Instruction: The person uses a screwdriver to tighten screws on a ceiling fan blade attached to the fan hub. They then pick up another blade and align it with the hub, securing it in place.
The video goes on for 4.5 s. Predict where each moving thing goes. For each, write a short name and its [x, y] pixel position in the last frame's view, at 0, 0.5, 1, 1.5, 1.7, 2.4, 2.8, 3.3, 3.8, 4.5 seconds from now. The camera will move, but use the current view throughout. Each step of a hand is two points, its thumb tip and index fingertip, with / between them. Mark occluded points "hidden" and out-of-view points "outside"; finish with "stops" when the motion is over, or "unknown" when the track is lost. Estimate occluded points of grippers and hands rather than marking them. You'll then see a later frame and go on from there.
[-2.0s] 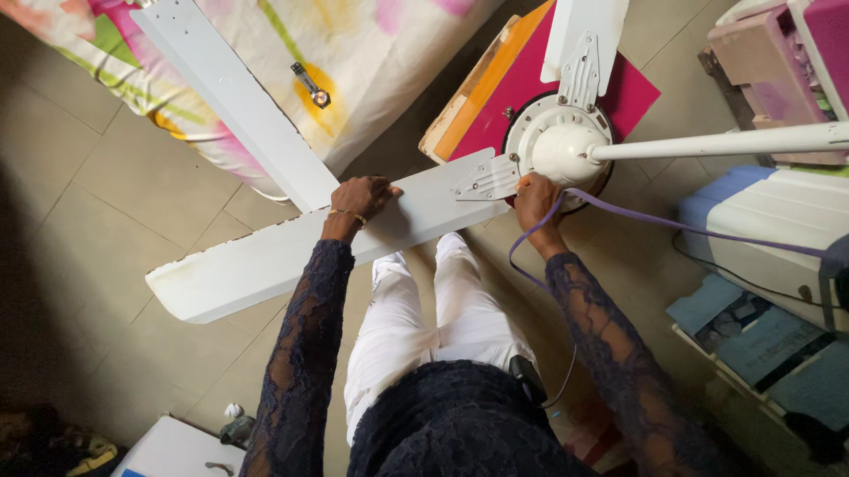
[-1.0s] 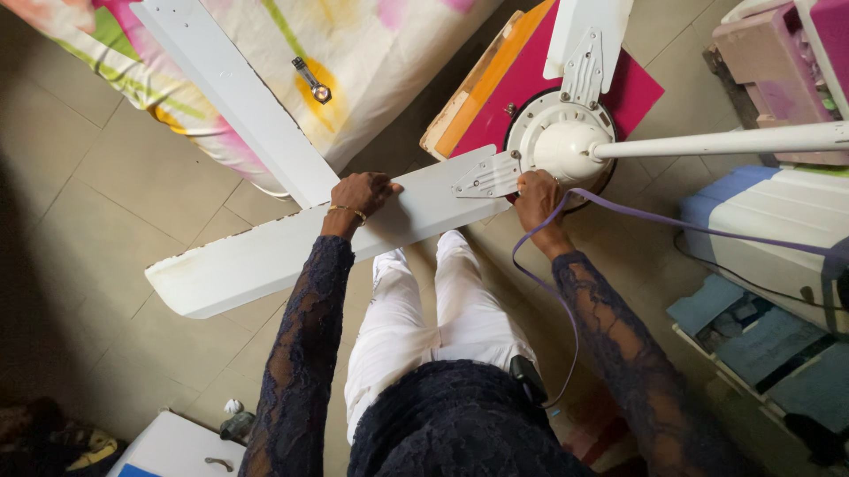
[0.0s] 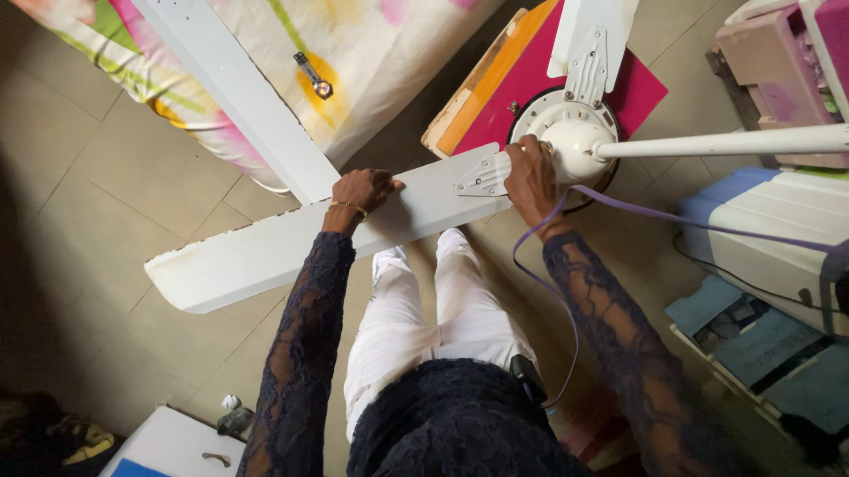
white ceiling fan blade: [333, 232] [332, 232] [335, 235] [335, 235] [333, 234] [338, 231] [337, 234] [338, 232] [342, 230] [355, 217]
white ceiling fan hub with downrod: [568, 146] [568, 146] [568, 146] [568, 146] [568, 146] [568, 146] [568, 146] [568, 146] [567, 151] [575, 165]
right hand: [518, 168]/[510, 157] [517, 161]/[516, 155] [520, 156]/[522, 159] [519, 157]/[525, 157] [519, 157]/[520, 156] [518, 155]/[521, 159] [523, 161]/[521, 158] [521, 159]/[520, 159] [514, 182]/[513, 171] [587, 174]/[634, 158]

